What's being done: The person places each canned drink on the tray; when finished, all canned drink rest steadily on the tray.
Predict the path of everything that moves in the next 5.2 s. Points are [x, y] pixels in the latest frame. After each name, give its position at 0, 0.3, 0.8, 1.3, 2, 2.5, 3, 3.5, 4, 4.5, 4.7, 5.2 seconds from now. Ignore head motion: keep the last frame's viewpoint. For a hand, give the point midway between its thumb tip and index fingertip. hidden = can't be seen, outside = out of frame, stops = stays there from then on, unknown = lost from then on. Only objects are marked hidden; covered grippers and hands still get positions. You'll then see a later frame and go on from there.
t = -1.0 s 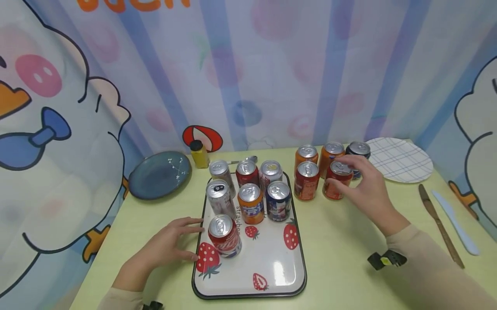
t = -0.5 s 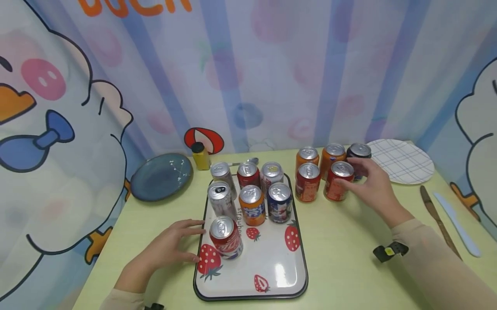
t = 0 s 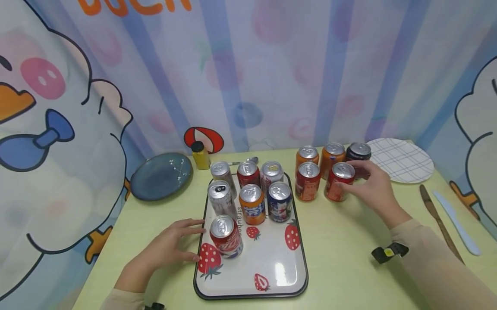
red soda can: [340, 182] [341, 189] [317, 208] [275, 229] [255, 233] stops
red soda can: [308, 182] [308, 182] [308, 182] [308, 182] [308, 182] [308, 182] [308, 182] [308, 181] [309, 185] [311, 209] [303, 220] [284, 230]
right hand: [335, 173] [335, 180] [311, 200] [270, 221] [253, 224] [272, 215] [307, 184] [305, 172] [305, 177] [305, 199] [299, 208] [280, 220]

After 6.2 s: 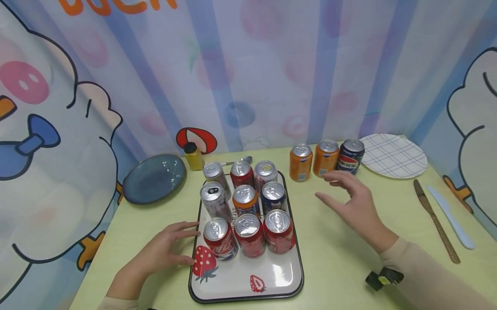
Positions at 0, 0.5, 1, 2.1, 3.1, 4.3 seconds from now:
dark blue Pepsi can: [349, 158] [350, 159] [350, 158] [330, 209] [245, 270] [224, 270]
right hand: [314, 184] [346, 152] [342, 148] [322, 199] [240, 262] [227, 260]

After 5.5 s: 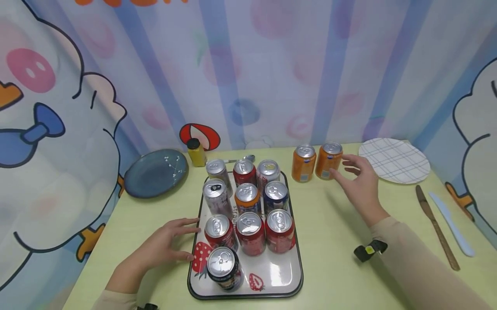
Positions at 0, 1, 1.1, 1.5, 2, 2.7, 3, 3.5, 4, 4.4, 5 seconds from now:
orange soda can: [328, 161] [331, 167] [330, 172] [329, 194] [318, 232] [266, 261] [260, 264] stops
right hand: [329, 163] [327, 159] [327, 163] [326, 185] [316, 223] [268, 254] [260, 255] [263, 253] [297, 212] [307, 174] [302, 156]

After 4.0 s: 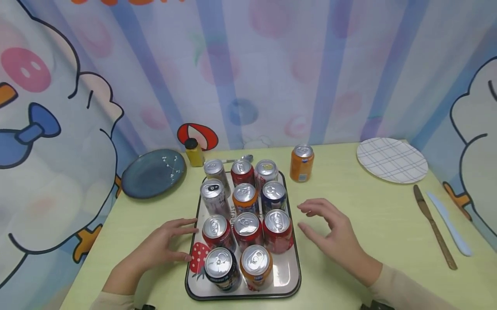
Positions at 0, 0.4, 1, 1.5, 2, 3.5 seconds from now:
orange soda can: [301, 164] [301, 164] [302, 164] [304, 171] [313, 204] [280, 261]
right hand: [295, 212] [305, 173] [300, 156] [301, 163] [310, 195] [279, 251]

